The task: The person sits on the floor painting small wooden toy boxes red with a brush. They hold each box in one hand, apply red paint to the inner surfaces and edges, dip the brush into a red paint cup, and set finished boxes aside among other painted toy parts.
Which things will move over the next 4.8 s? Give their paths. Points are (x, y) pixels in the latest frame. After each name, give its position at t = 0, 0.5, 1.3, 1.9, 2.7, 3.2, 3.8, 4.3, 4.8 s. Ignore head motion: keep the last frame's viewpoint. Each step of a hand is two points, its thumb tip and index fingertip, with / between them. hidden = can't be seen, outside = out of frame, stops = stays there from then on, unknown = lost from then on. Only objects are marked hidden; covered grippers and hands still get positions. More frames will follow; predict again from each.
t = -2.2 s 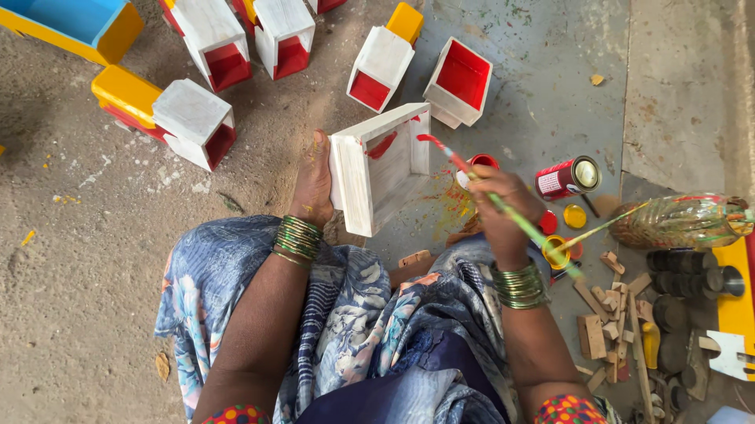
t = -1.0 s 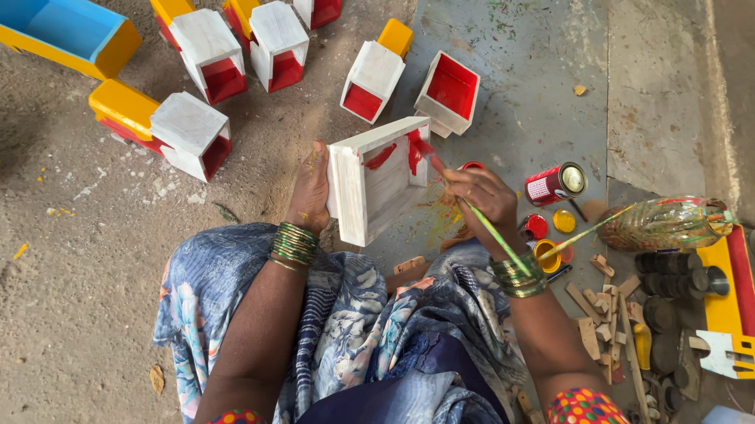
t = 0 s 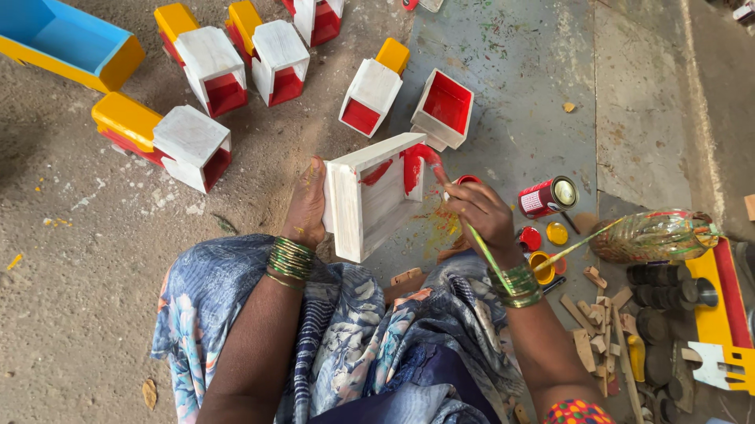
green-handled paintbrush: (467, 220) (470, 226) (485, 236) (475, 248) (490, 244) (484, 253) (474, 255) (482, 245) (472, 247)
left hand: (315, 159)/(338, 168) (311, 163)/(334, 171) (315, 164)/(337, 171) (312, 165)/(335, 171) (306, 164)/(334, 170) stops
right hand: (455, 204)/(451, 203) (456, 203)/(451, 203) (469, 217)/(464, 217) (461, 229)/(450, 229) (479, 226)/(470, 226) (468, 235)/(460, 234) (463, 241)/(452, 240) (462, 225)/(456, 228) (457, 237)/(448, 234)

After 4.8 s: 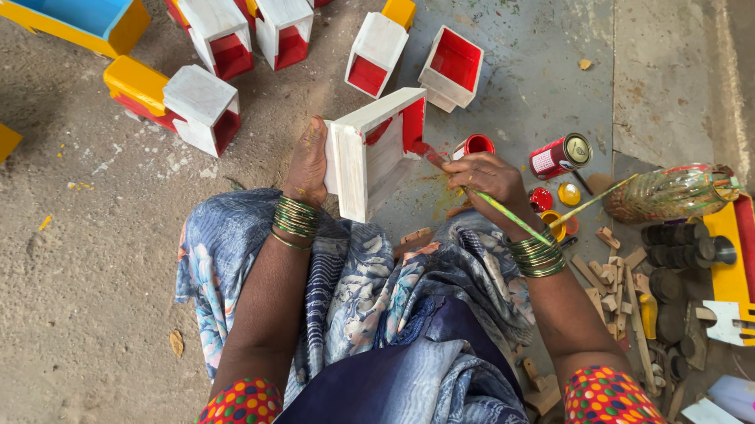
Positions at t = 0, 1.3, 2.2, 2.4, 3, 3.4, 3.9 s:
green-handled paintbrush: (481, 194) (502, 178) (505, 180) (529, 180) (467, 194) (554, 170) (516, 181)
left hand: (314, 119)/(338, 124) (315, 123)/(341, 129) (310, 121)/(339, 128) (312, 122)/(340, 125) (322, 133)/(337, 139) (318, 133)/(332, 137) (338, 152)/(341, 157)
right hand: (466, 186)/(457, 182) (464, 176)/(459, 175) (481, 182)/(475, 177) (494, 178)/(491, 176) (452, 186)/(448, 182) (516, 160)/(527, 157) (481, 175)/(488, 172)

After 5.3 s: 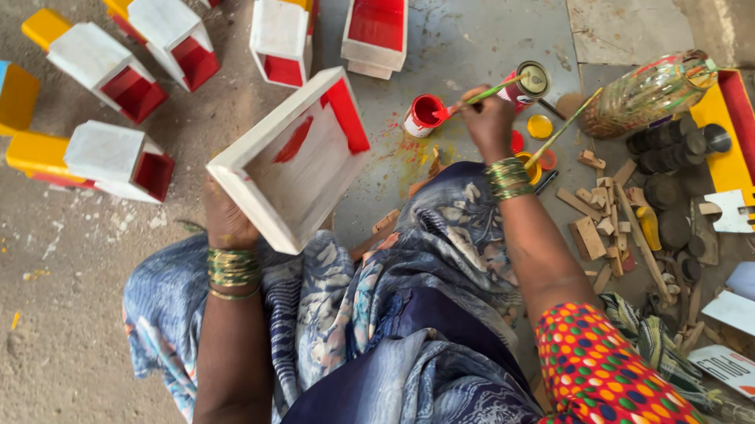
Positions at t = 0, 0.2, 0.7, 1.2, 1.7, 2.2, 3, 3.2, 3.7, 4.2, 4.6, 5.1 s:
shallow white wooden box: (291, 159) (296, 158) (277, 153) (291, 152) (305, 149) (312, 145) (316, 145) (319, 146) (316, 147) (301, 157) (300, 154) (303, 147)
green-handled paintbrush: (481, 95) (451, 102) (459, 101) (505, 101) (428, 157) (393, 205) (397, 201) (403, 157) (410, 208) (479, 98) (455, 103) (490, 98)
left hand: (221, 160)/(228, 158) (232, 174)/(247, 159) (194, 163)/(227, 162) (206, 160)/(241, 163) (226, 160)/(254, 167) (236, 157)/(263, 165) (239, 155)/(266, 161) (240, 156)/(266, 163) (237, 157)/(264, 164) (227, 162)/(251, 178) (229, 163)/(246, 176) (235, 166)/(253, 178)
right hand: (459, 102)/(467, 99) (438, 107)/(445, 101) (442, 104)/(448, 102) (478, 97)/(486, 96) (396, 150)/(406, 144) (364, 193)/(362, 190) (355, 203)/(356, 200) (373, 152)/(365, 149) (363, 218)/(364, 210) (459, 103)/(465, 101) (438, 108)/(444, 106) (474, 97)/(479, 98)

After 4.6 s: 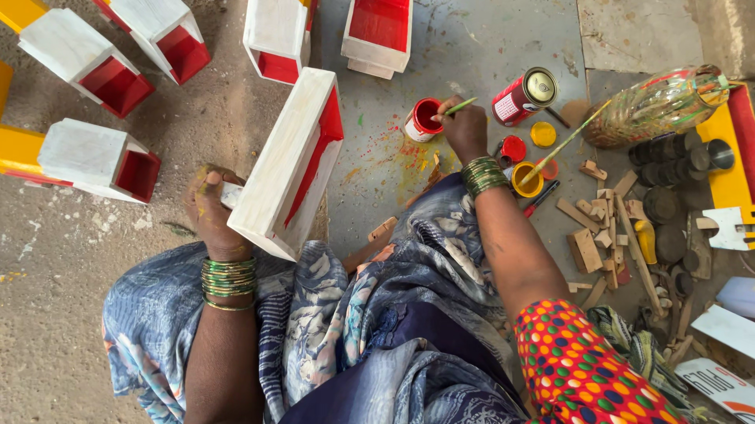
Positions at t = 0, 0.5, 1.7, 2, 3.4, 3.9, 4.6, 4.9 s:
shallow white wooden box: (290, 163) (293, 156) (322, 164) (324, 168) (315, 157) (310, 156) (302, 155) (304, 157)
green-handled paintbrush: (454, 108) (490, 106) (395, 260) (400, 256) (424, 264) (421, 268) (410, 250) (409, 243)
left hand: (213, 172)/(232, 185) (220, 175)/(239, 187) (228, 166)/(249, 181) (228, 168)/(252, 183) (229, 162)/(250, 175) (223, 161)/(248, 173) stops
right hand: (436, 112)/(443, 110) (474, 104)/(480, 106) (345, 259)/(351, 253) (337, 260)/(341, 257) (367, 265)/(376, 259) (373, 271)/(380, 263) (367, 249)/(375, 246) (358, 243)/(366, 241)

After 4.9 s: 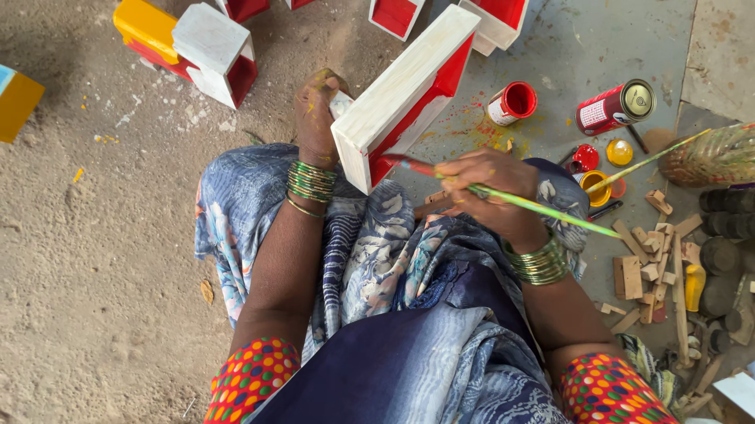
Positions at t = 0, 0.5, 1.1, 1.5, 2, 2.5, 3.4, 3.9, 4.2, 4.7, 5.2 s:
shallow white wooden box: (403, 98) (393, 100) (388, 108) (391, 104) (409, 88) (412, 87) (411, 90) (408, 90) (412, 91) (411, 89) (406, 92)
green-handled paintbrush: (498, 194) (589, 120) (540, 98) (561, 109) (561, 140) (507, 180) (509, 155) (514, 152) (548, 141) (538, 151) (522, 147)
left hand: (332, 81)/(342, 98) (323, 81)/(333, 98) (324, 90)/(331, 110) (328, 91)/(336, 109) (341, 84)/(348, 101) (347, 79)/(353, 95) (343, 80)/(349, 95) (340, 83)/(349, 98) stops
right hand: (445, 184)/(457, 181) (546, 107)/(562, 109) (522, 101)/(532, 99) (543, 107)/(556, 106) (525, 134)/(542, 130) (460, 172)/(470, 169) (463, 150)/(471, 145) (466, 146)/(473, 142) (497, 133)/(505, 131) (485, 148)/(494, 145) (474, 145)/(481, 140)

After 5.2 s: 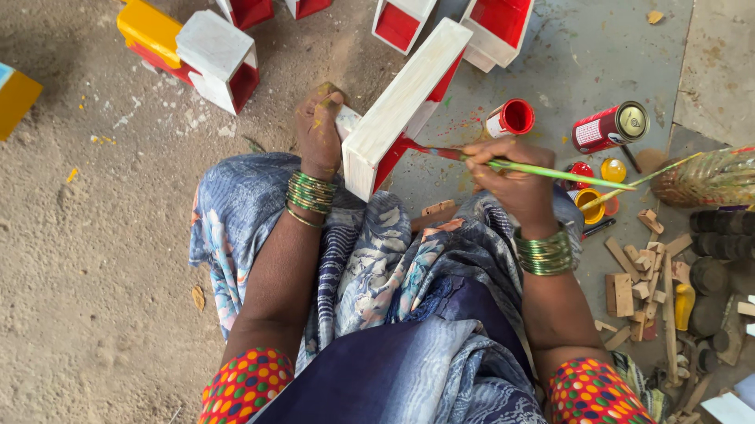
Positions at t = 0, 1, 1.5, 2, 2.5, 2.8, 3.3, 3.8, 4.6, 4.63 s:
shallow white wooden box: (403, 107) (404, 110) (396, 111) (388, 114) (359, 75) (354, 96) (356, 102) (363, 95) (402, 102) (403, 102)
green-handled paintbrush: (517, 166) (524, 154) (507, 159) (551, 142) (600, 142) (552, 107) (541, 103) (555, 110) (551, 158) (547, 159)
left hand: (337, 97)/(342, 110) (336, 98)/(343, 111) (334, 95)/(341, 110) (334, 92)/(330, 82) (295, 91)/(326, 86) (272, 88)/(305, 76) (283, 75)/(298, 76) (293, 72)/(320, 78) (334, 84)/(351, 106) (336, 84)/(352, 107)
right hand: (469, 162)/(477, 157) (479, 153)/(485, 146) (461, 158)/(468, 152) (519, 139)/(532, 133) (591, 133)/(603, 137) (536, 110)/(544, 106) (520, 109)/(530, 108) (537, 113)/(551, 109) (526, 150)/(544, 147) (518, 149)/(537, 146)

